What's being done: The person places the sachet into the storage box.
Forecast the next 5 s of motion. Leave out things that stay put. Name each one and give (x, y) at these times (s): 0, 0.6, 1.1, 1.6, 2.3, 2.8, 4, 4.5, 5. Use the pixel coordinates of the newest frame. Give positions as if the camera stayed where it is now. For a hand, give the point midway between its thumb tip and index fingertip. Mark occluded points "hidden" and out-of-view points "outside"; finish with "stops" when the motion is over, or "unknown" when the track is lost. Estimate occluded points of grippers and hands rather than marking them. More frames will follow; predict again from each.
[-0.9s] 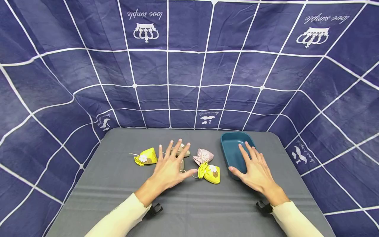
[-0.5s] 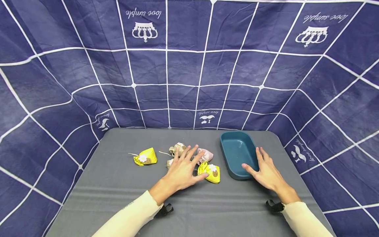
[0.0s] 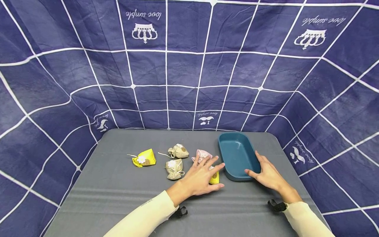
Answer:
teal plastic storage box: (239, 156) (231, 158) (225, 159) (217, 159) stops
yellow sachet: (214, 176) (210, 177) (204, 178) (195, 178) (192, 177) (192, 177) (190, 176) (189, 174) (187, 168)
pink sachet: (203, 156) (203, 156) (198, 156) (191, 156) stops
left hand: (223, 176) (217, 180) (209, 180) (201, 179) (189, 179) (189, 180) (186, 177) (186, 175) (184, 169)
right hand: (251, 163) (242, 165) (236, 165) (228, 167) (226, 167) stops

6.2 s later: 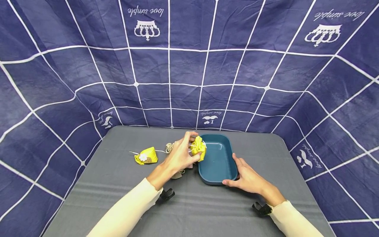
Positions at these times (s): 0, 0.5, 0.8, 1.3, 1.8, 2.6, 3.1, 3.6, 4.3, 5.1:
yellow sachet: (198, 148) (208, 145) (211, 143) (215, 142) (218, 142) (222, 145) stops
left hand: (197, 145) (209, 142) (213, 140) (215, 139) (219, 138) (224, 141) (217, 142) (210, 145) (201, 150) (192, 160)

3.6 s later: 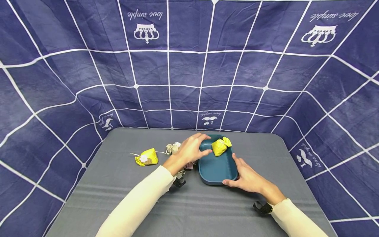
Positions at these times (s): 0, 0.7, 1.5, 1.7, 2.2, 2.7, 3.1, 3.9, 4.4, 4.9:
pink sachet: hidden (193, 157) (191, 158) (191, 159) (191, 159) (191, 158) (190, 154) (187, 150) (189, 149) (193, 146)
left hand: (210, 145) (201, 151) (192, 160) (192, 162) (191, 161) (189, 159) (190, 156) (187, 151) (190, 150) (195, 145)

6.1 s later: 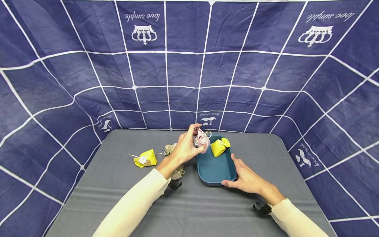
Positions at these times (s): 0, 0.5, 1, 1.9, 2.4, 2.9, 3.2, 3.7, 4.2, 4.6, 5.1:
pink sachet: (202, 140) (204, 141) (206, 140) (207, 147) stops
left hand: (201, 136) (204, 138) (206, 137) (209, 138) (205, 139) (199, 141) (195, 143) (181, 147) (166, 151) (154, 155) (146, 160)

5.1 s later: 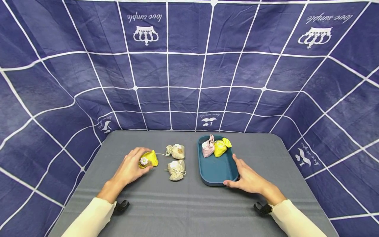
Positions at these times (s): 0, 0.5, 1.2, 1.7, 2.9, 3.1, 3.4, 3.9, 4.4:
yellow sachet: (149, 159) (149, 159) (150, 158) (150, 156) (154, 153) (154, 152) (154, 150) (156, 150) (162, 150)
left hand: (148, 161) (146, 161) (148, 160) (147, 158) (152, 153) (150, 151) (150, 149) (153, 149) (160, 149)

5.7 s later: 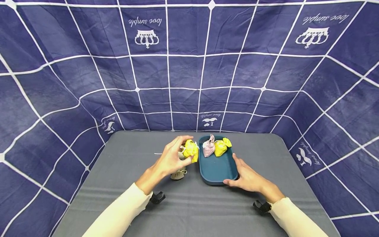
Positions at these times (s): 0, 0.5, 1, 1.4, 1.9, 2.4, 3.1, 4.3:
yellow sachet: (191, 150) (201, 152) (208, 151) (216, 149) (222, 150) (224, 160) stops
left hand: (190, 149) (201, 152) (209, 149) (218, 147) (224, 147) (225, 150) (202, 143) (176, 147)

